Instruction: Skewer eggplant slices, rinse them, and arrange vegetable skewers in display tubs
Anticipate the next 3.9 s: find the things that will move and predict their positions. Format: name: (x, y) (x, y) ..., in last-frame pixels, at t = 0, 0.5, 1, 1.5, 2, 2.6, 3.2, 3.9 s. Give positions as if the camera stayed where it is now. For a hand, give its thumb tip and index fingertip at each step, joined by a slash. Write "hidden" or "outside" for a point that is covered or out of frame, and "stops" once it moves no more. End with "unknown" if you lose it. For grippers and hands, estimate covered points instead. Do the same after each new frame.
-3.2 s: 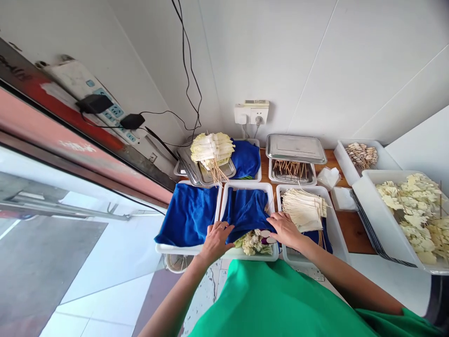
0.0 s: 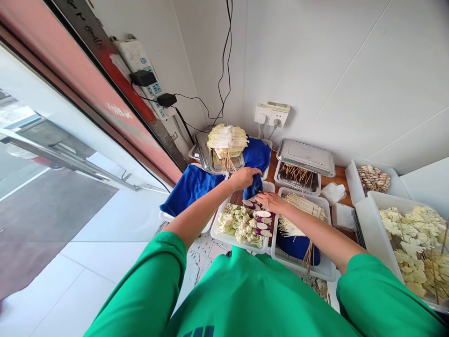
blue cloth: (253, 185) (254, 176) (256, 151) (194, 169) (193, 188) (198, 186) stops
bunch of cauliflower skewers: (232, 219) (232, 219) (232, 219) (232, 219) (232, 219) (235, 213) (242, 201) outside
left hand: (250, 176)/(263, 173) (246, 167)/(256, 160) (242, 150)/(250, 137) (186, 170)/(196, 156) (191, 206)/(200, 194) (200, 213)/(197, 196) (229, 217)/(232, 206) unknown
right hand: (261, 201)/(251, 199) (255, 202)/(249, 200) (253, 202)/(255, 204) (247, 205)/(246, 207) (235, 199)/(233, 201) (243, 190)/(245, 193) (259, 194)/(260, 196) outside

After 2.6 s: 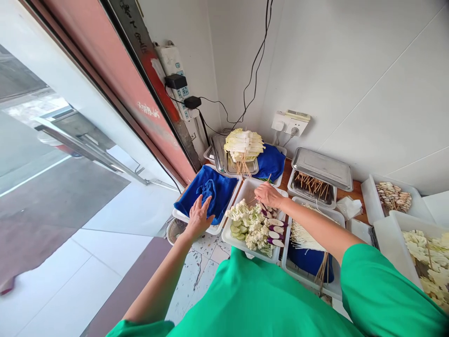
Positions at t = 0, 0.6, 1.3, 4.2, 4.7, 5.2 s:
bunch of cauliflower skewers: (247, 218) (257, 207) outside (448, 257) stops
bunch of cauliflower skewers: (255, 239) (255, 239) (255, 239) (255, 239) (257, 233) (270, 219)
left hand: (212, 214)/(211, 197) (241, 221)/(244, 211) unknown
right hand: (256, 196)/(258, 199) (274, 202)/(274, 204) outside (277, 222)/(271, 223) (267, 220)/(269, 221) (290, 215)/(292, 220)

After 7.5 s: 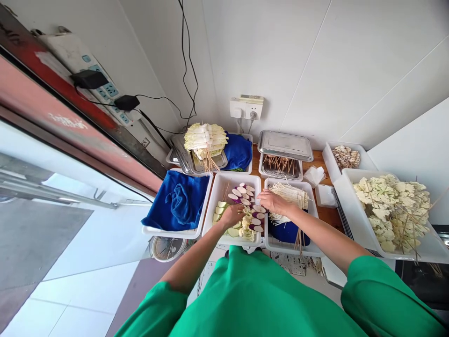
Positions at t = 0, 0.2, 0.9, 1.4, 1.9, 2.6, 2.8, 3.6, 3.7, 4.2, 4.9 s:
bunch of cauliflower skewers: (246, 228) (246, 228) (247, 224) (224, 210) (216, 218) (322, 252) (358, 256) outside outside outside (413, 230)
bunch of eggplant slice skewers: (257, 219) (258, 215) (280, 194) (258, 214) (246, 222) hidden hidden (252, 227) stops
left hand: (245, 213)/(244, 208) (253, 210)/(248, 202) (253, 200)/(254, 206) (230, 178)/(229, 184) (228, 187)/(225, 193) (341, 248)/(334, 254) unknown
right hand: (261, 203)/(261, 209) (265, 199)/(263, 203) (292, 185)/(289, 189) (263, 201)/(263, 206) (247, 211)/(243, 211) (347, 252)/(341, 252) (410, 269)/(399, 270) outside outside (423, 193)/outside (398, 192)/(395, 193)

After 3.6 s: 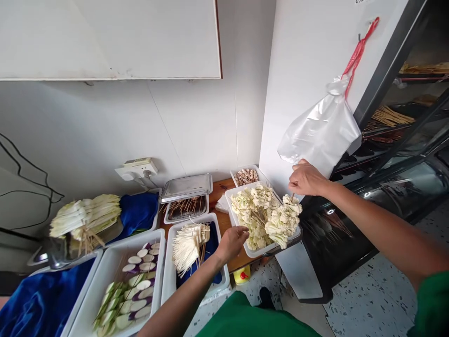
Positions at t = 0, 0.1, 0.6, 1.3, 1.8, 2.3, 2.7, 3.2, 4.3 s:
bunch of cauliflower skewers: (284, 221) (279, 220) (259, 227) (263, 220) (266, 217) (269, 218) (274, 215) (272, 218) (267, 222)
left hand: (249, 232)/(250, 232) (248, 231)/(250, 235) (243, 229)/(246, 239) (267, 223)/(257, 228) (267, 226)/(256, 227) (262, 219)/(257, 227) (257, 221)/(255, 229) (261, 220)/(255, 228) (229, 224)/(231, 226)
right hand: (293, 183)/(303, 188) (284, 181)/(294, 184) (243, 194)/(251, 190) (247, 196)/(249, 198) (257, 201)/(262, 201) (265, 197)/(268, 205) (268, 192)/(274, 202) (276, 193)/(279, 201) (287, 212)/(287, 219)

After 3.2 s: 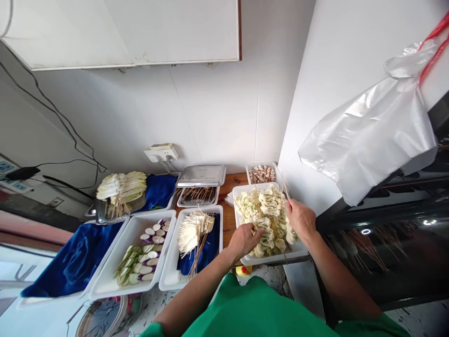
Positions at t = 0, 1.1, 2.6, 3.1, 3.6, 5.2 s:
white tub of cauliflower skewers: (267, 224) (272, 223) hidden (250, 170) (245, 174) (235, 180)
steel tray lid: (201, 176) (201, 176) (201, 176) (201, 176) (201, 176) (192, 174)
left hand: (263, 228)/(256, 234) (230, 222)/(232, 225) unknown
right hand: (287, 202)/(289, 211) (298, 225)/(297, 232) unknown

